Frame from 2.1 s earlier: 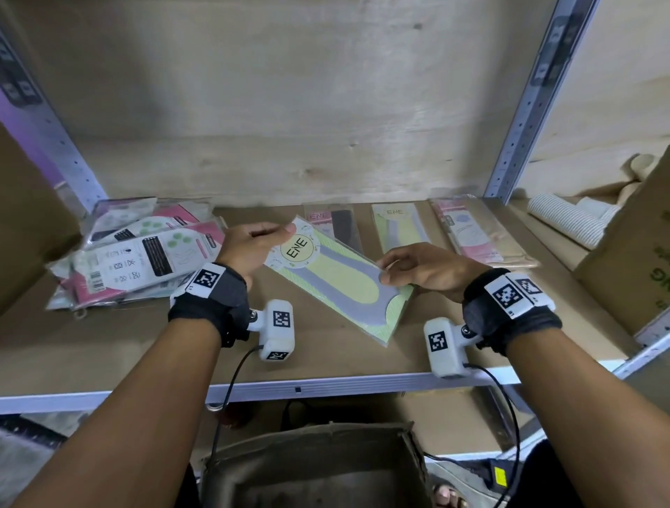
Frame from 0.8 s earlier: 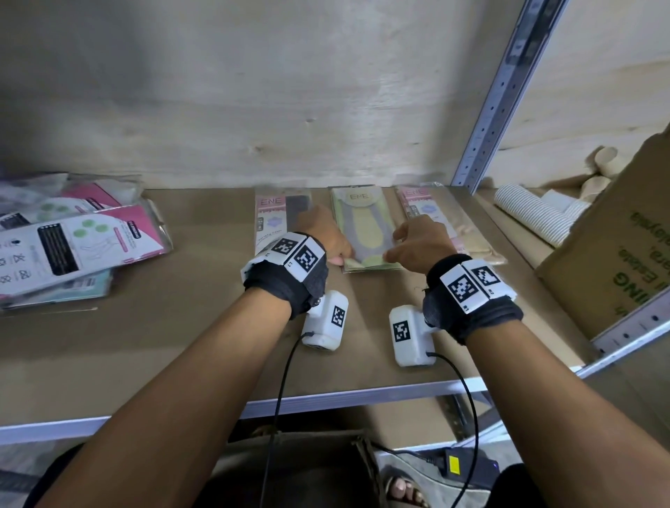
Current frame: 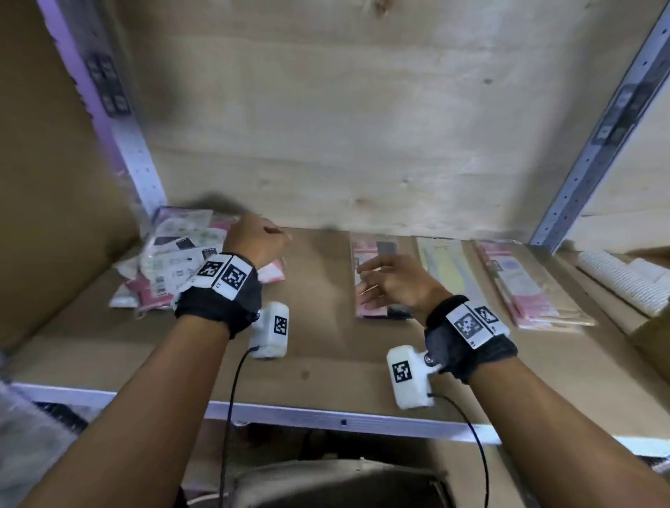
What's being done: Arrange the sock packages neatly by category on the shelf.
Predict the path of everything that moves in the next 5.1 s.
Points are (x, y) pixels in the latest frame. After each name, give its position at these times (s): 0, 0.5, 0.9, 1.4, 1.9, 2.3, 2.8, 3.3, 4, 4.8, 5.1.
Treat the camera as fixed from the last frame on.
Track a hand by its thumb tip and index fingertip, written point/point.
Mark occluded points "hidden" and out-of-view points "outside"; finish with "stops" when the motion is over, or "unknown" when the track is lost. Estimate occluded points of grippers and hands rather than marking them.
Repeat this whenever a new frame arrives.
pink package of black stockings: (186, 267) (248, 282) (287, 279) (282, 213) (327, 274) (340, 286) (343, 288) (349, 270) (377, 272) (378, 274) (378, 266)
pink package of black stockings: (186, 242) (186, 242) (186, 242) (186, 242) (186, 242) (186, 242) (186, 242) (186, 242) (186, 242) (186, 242) (183, 255)
left hand: (288, 235)/(285, 240) (191, 270)/(191, 277) (249, 270)/(247, 283) (285, 191)/(299, 205) (303, 238)/(301, 237) (288, 233)/(289, 239) (279, 228)/(278, 253) (262, 215)/(291, 234) (361, 296)/(353, 287) (345, 286)/(333, 283) (241, 250)/(239, 246)
right hand: (364, 278)/(361, 274) (241, 290)/(244, 285) (286, 270)/(295, 265) (301, 263)/(301, 234) (369, 279)/(366, 268) (387, 292)/(387, 286) (405, 300)/(398, 296) (407, 288)/(404, 285) (396, 283)/(409, 289) (398, 293)/(411, 289) (389, 266)/(392, 253)

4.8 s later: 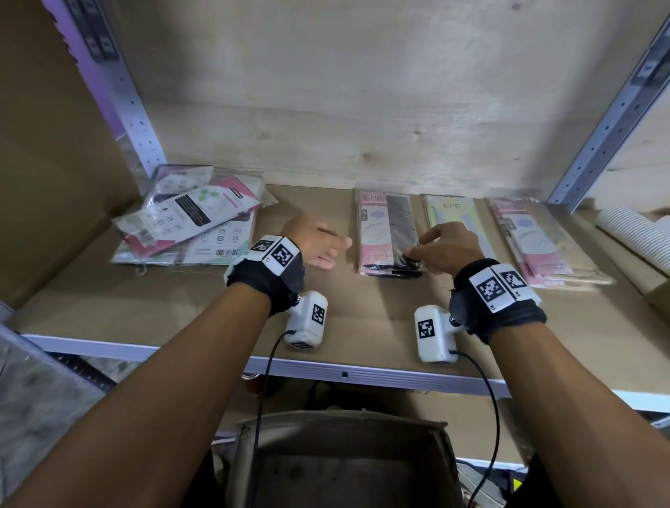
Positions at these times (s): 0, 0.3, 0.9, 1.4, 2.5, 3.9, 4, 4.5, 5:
pink package of black stockings: (192, 213) (183, 212) (194, 220) (231, 200) (362, 237) (373, 206) (383, 201) (382, 209) (390, 227)
left hand: (351, 243)/(339, 240) (244, 205)/(242, 202) (170, 229)/(164, 236) (212, 170)/(225, 199) (288, 192)/(290, 201) (260, 177)/(313, 199) (320, 184)/(339, 215) (368, 239)/(357, 222) (376, 248)/(362, 232)
right hand: (407, 251)/(420, 247) (398, 222)/(401, 209) (224, 242)/(232, 229) (265, 235)/(262, 220) (415, 230)/(410, 223) (421, 226)/(422, 220) (418, 229)/(426, 222) (399, 233)/(417, 226) (409, 252)/(419, 250)

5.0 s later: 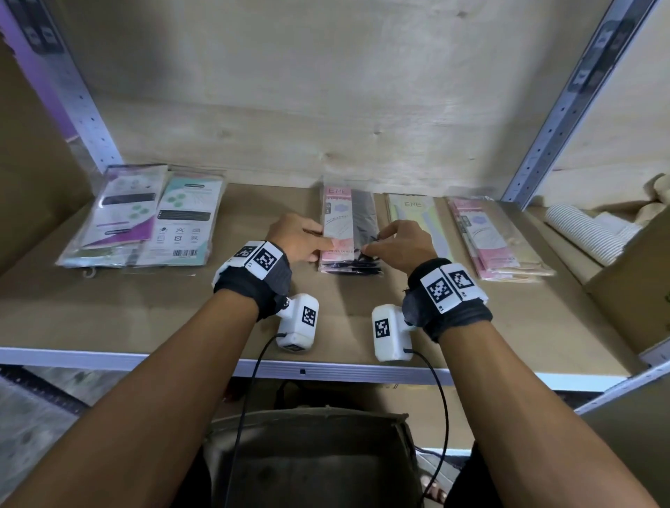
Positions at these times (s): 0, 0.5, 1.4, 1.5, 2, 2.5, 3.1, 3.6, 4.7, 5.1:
blue package of beige fishnet stockings: (185, 218) (185, 218) (103, 215) (106, 218) (88, 175) (282, 232) (361, 255) (361, 253) (287, 222) (261, 223)
left hand: (337, 246)/(324, 231) (338, 245)/(326, 235) (121, 216)/(130, 225) (117, 218)/(125, 227) (165, 151)/(184, 175) (278, 201)/(281, 199) (282, 180)/(275, 218) (287, 192)/(302, 200) (267, 246)/(266, 241) (242, 234)/(235, 230)
right hand: (368, 249)/(378, 247) (366, 245)/(379, 246) (181, 248)/(207, 234) (188, 252)/(210, 240) (239, 224)/(226, 205) (337, 232)/(339, 225) (400, 245)/(397, 245) (405, 249)/(405, 248) (313, 254)/(323, 242) (277, 244)/(295, 227)

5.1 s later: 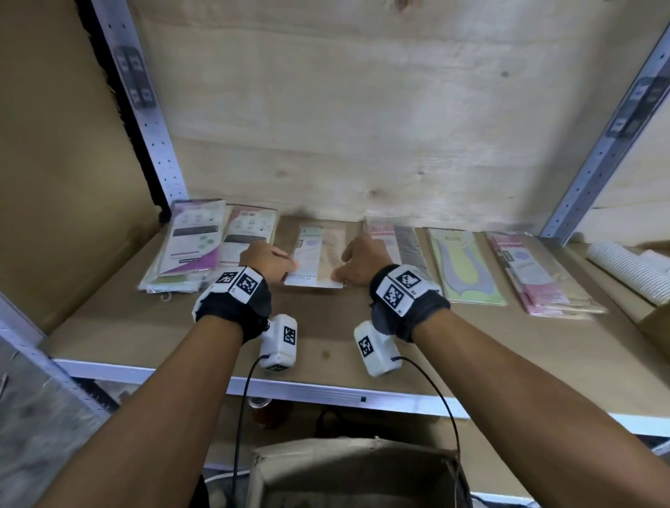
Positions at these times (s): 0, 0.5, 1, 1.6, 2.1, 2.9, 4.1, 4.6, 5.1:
blue package of beige fishnet stockings: (317, 255) (304, 258) (302, 259) (370, 284) stops
pink package of beige stockings: (246, 239) (246, 239) (246, 239) (246, 239) (246, 235) (354, 273) (398, 223) (378, 248) (388, 264)
left hand: (301, 264)/(292, 261) (307, 277)/(296, 276) (306, 275)/(295, 274) (185, 238)/(191, 246) (185, 240)/(186, 244) (314, 232)/(320, 231) (359, 246)/(359, 245) (326, 208)/(321, 218) (323, 254)/(323, 256)
right hand: (333, 275)/(348, 258) (337, 282)/(345, 273) (336, 285)/(344, 278) (255, 244)/(274, 260) (253, 244)/(263, 238) (369, 267)/(367, 262) (405, 249)/(402, 238) (422, 248)/(411, 240) (441, 235)/(443, 244)

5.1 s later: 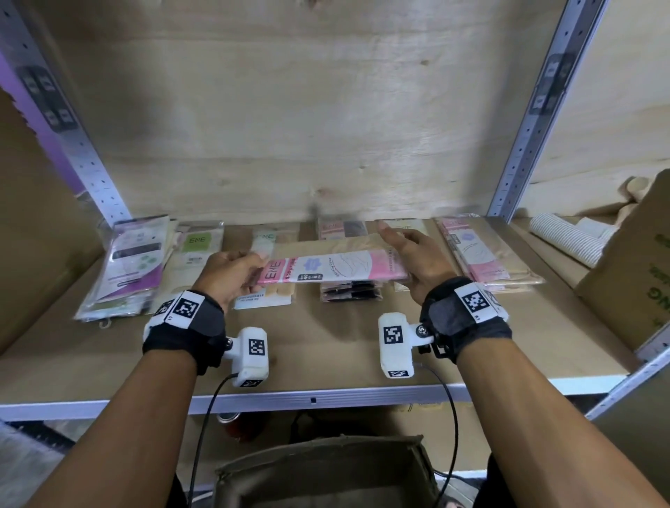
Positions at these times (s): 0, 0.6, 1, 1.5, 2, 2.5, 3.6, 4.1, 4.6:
pink package of beige stockings: (330, 262) (326, 258) (317, 250) (314, 247) (316, 248) (348, 224) (464, 246) (464, 251) (490, 248)
left hand: (266, 259)/(266, 261) (249, 235)/(246, 263) (243, 228)/(257, 233) (242, 224)/(250, 258) (231, 224)/(261, 238) (339, 237)/(342, 235) (492, 266)/(473, 254) (493, 266)/(475, 256) (395, 223)/(395, 225)
right hand: (375, 227)/(383, 235) (376, 236)/(377, 229) (372, 238)/(371, 238) (369, 237)/(366, 236) (372, 237)/(377, 234) (395, 236)/(394, 233) (521, 270)/(523, 268) (519, 272)/(527, 269) (466, 226)/(461, 228)

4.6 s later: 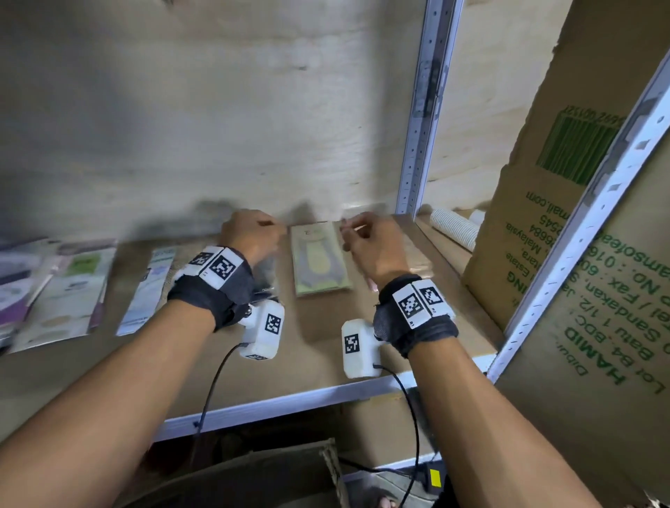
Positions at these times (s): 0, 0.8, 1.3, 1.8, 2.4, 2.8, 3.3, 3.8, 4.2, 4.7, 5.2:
green package of beige liner socks: (68, 293) (68, 293) (62, 294) (64, 291) (74, 273) (89, 250) (172, 260) (202, 290) (205, 281) (196, 271) (205, 256)
left hand: (283, 229)/(283, 231) (4, 270)/(3, 274) outside outside (10, 245)/(32, 265) (68, 243)/(80, 247) (108, 246)/(117, 246) (136, 252)/(149, 276) (105, 234)/(143, 264) (158, 268)/(171, 270) (165, 267)/(181, 275)
right hand: (348, 228)/(342, 229) (81, 292)/(94, 290) (65, 295)/(74, 292) (54, 296)/(70, 296) (74, 262)/(75, 264) (111, 279)/(113, 272) (191, 253)/(195, 247) (213, 281)/(209, 274) (228, 275)/(232, 275) (200, 289)/(204, 285) (209, 276)/(212, 274)

